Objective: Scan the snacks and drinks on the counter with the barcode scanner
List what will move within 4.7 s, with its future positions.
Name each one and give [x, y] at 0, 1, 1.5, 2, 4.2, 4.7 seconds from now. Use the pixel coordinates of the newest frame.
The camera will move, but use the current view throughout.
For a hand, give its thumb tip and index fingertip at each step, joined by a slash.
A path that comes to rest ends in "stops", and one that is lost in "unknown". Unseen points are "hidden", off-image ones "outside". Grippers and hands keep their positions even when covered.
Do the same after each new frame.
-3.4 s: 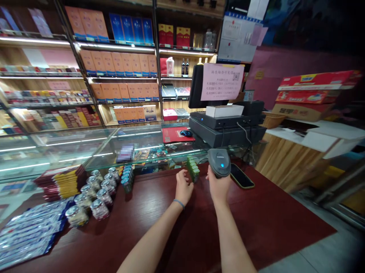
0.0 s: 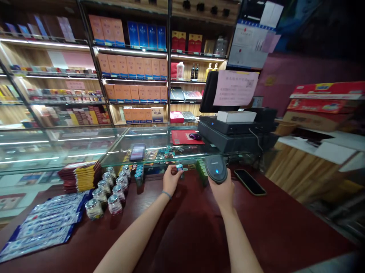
gray barcode scanner: [216, 168] [226, 168] [222, 169] [204, 172] [170, 199] [200, 172]
blue gum pack: [180, 170] [189, 165] hidden hidden hidden hidden
blue gum pack: [139, 179] [139, 179] [139, 179] [139, 179] hidden [159, 178]
left hand: [182, 170]/[178, 168] [192, 166]/[191, 165] [190, 169]/[186, 164] [147, 179]/[144, 175] unknown
right hand: [210, 175]/[217, 171] [217, 174]/[225, 171] [215, 174]/[222, 172] [195, 178]/[201, 177] [179, 205]/[173, 192] [196, 180]/[201, 174]

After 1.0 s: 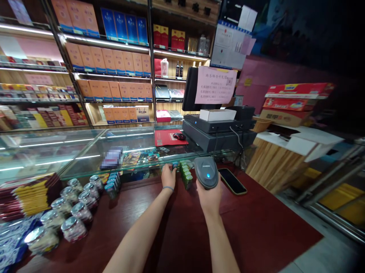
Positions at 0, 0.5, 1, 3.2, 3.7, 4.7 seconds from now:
gray barcode scanner: [206, 171] [202, 173] [183, 178] [146, 212] [179, 178] [208, 173]
blue gum pack: [111, 190] [111, 190] [111, 190] hidden [135, 188] [176, 170]
left hand: [174, 169]/[173, 168] [172, 172]/[168, 168] [117, 192]/[113, 188] unknown
right hand: [197, 178]/[206, 174] [194, 179]/[202, 176] [172, 187]/[180, 183] [156, 218]/[149, 204] [175, 188]/[180, 180] [198, 179]/[207, 175]

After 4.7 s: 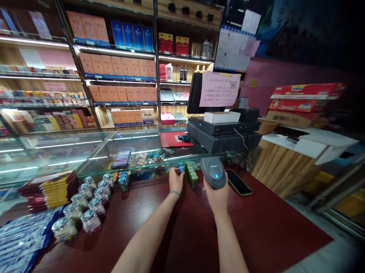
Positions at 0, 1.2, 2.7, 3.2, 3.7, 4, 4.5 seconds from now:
gray barcode scanner: [213, 172] [204, 174] [167, 193] [159, 203] [151, 215] [157, 203] [187, 178]
blue gum pack: [123, 183] [123, 183] [123, 186] [126, 190] [126, 190] [128, 190] [136, 191]
left hand: [183, 172]/[179, 170] [163, 176]/[158, 171] [125, 188]/[123, 181] [124, 187]/[127, 177] [125, 186]/[127, 176] [126, 188]/[127, 179] [138, 188]/[134, 184]
right hand: [204, 178]/[212, 174] [197, 180]/[206, 174] [163, 202]/[167, 190] unknown

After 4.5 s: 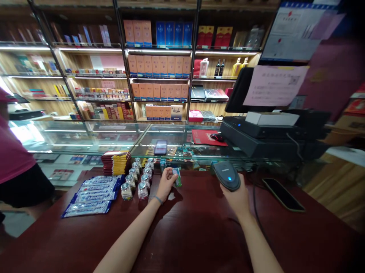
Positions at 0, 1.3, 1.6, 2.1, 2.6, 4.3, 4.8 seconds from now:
gray barcode scanner: [226, 175] [253, 174] [253, 175] [245, 174] [223, 177] hidden hidden
blue gum pack: [177, 177] [216, 169] stops
blue gum pack: [163, 165] [163, 165] [163, 165] [163, 165] [163, 165] [168, 171] [167, 171]
left hand: [178, 174]/[174, 171] [216, 173]/[214, 168] [215, 173]/[213, 168] [207, 171]/[203, 166] [168, 170]/[164, 164] [166, 166]/[167, 161] [167, 167]/[167, 161]
right hand: [221, 182]/[229, 175] [242, 179]/[254, 175] [242, 179]/[253, 175] [237, 180]/[247, 175] [215, 185]/[222, 178] unknown

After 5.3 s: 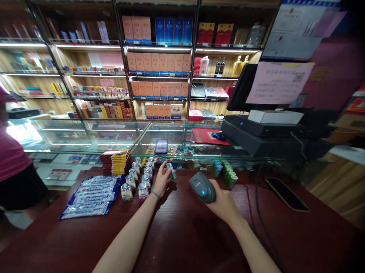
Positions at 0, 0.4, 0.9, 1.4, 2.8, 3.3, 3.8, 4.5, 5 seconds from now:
gray barcode scanner: [202, 187] [244, 173] [263, 175] [263, 176] [238, 177] [234, 178] [230, 178] [191, 199] [192, 199]
blue gum pack: [171, 171] [199, 171] [220, 173] stops
blue gum pack: [164, 162] [164, 162] [164, 162] [164, 162] [164, 162] [164, 161] [170, 170] [166, 174] [166, 175]
left hand: [171, 168]/[168, 162] [201, 172]/[197, 167] [220, 176]/[218, 172] [218, 177]/[216, 174] [171, 168]/[163, 160] [167, 164]/[163, 158] [172, 168]/[166, 164] [166, 172]/[165, 166] [166, 171]/[165, 166]
right hand: [207, 196]/[205, 184] [235, 179]/[243, 177] [249, 177]/[257, 178] [249, 177]/[258, 177] [227, 181]/[236, 181] [223, 182]/[232, 183] [220, 183]/[229, 181] [201, 209]/[193, 190] [201, 209]/[194, 195]

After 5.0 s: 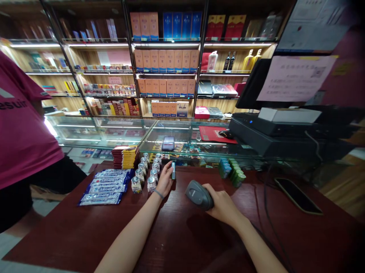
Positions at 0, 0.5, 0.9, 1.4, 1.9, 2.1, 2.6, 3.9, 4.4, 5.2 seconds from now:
gray barcode scanner: [199, 195] [223, 177] [260, 174] [276, 175] [277, 177] [277, 177] [275, 176] [208, 189] [206, 190] [200, 199]
blue gum pack: [173, 171] [180, 173] [207, 173] [230, 174] stops
small silver-lidded jar of pink candy: [151, 184] hidden hidden hidden hidden hidden hidden [153, 181] [154, 181] [159, 184]
left hand: [173, 167]/[172, 162] [181, 172]/[176, 168] [210, 175]/[202, 170] [231, 177]/[226, 173] [230, 179]/[227, 175] [228, 178]/[226, 175] [224, 180]/[222, 171] [155, 183]/[152, 173] [157, 188]/[157, 179] [154, 179]/[153, 169]
right hand: [208, 205]/[201, 191] [219, 185]/[224, 177] [247, 177]/[257, 177] [259, 176]/[268, 178] [262, 175]/[269, 175] [261, 175]/[264, 175] [259, 175]/[265, 179] [201, 196]/[205, 184] [201, 198]/[204, 187] [203, 207]/[200, 189]

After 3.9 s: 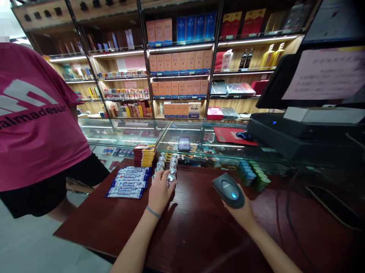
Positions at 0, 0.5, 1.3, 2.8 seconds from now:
gray barcode scanner: [229, 190] [227, 192] [221, 200] [277, 179]
small silver-lidded jar of pink candy: [171, 179] [172, 180] [177, 182] [210, 178]
left hand: [174, 181]/[171, 171] [176, 186]/[176, 178] [174, 177]/[172, 168] [216, 178]/[209, 169]
right hand: [222, 198]/[225, 186] [221, 200]/[225, 188] [224, 208]/[221, 190] [259, 182]/[271, 182]

